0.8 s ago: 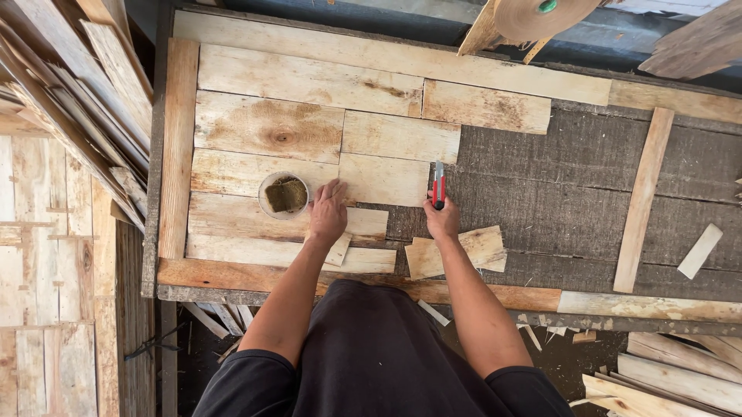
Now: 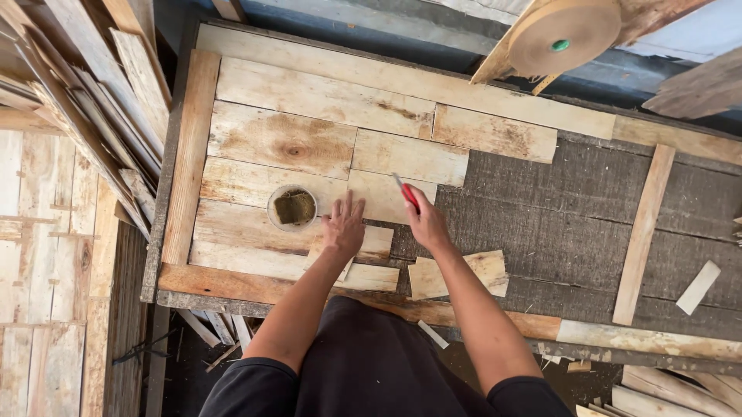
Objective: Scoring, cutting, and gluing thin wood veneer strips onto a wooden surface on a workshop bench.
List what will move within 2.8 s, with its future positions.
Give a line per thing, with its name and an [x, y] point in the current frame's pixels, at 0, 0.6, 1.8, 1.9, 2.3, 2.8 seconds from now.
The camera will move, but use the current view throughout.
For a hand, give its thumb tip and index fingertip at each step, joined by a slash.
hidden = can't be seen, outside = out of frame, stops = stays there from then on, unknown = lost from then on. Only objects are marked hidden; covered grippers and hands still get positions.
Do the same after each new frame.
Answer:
red utility knife: [408, 193] [374, 186] stops
right hand: [406, 202]/[409, 185] [377, 192]/[366, 177] stops

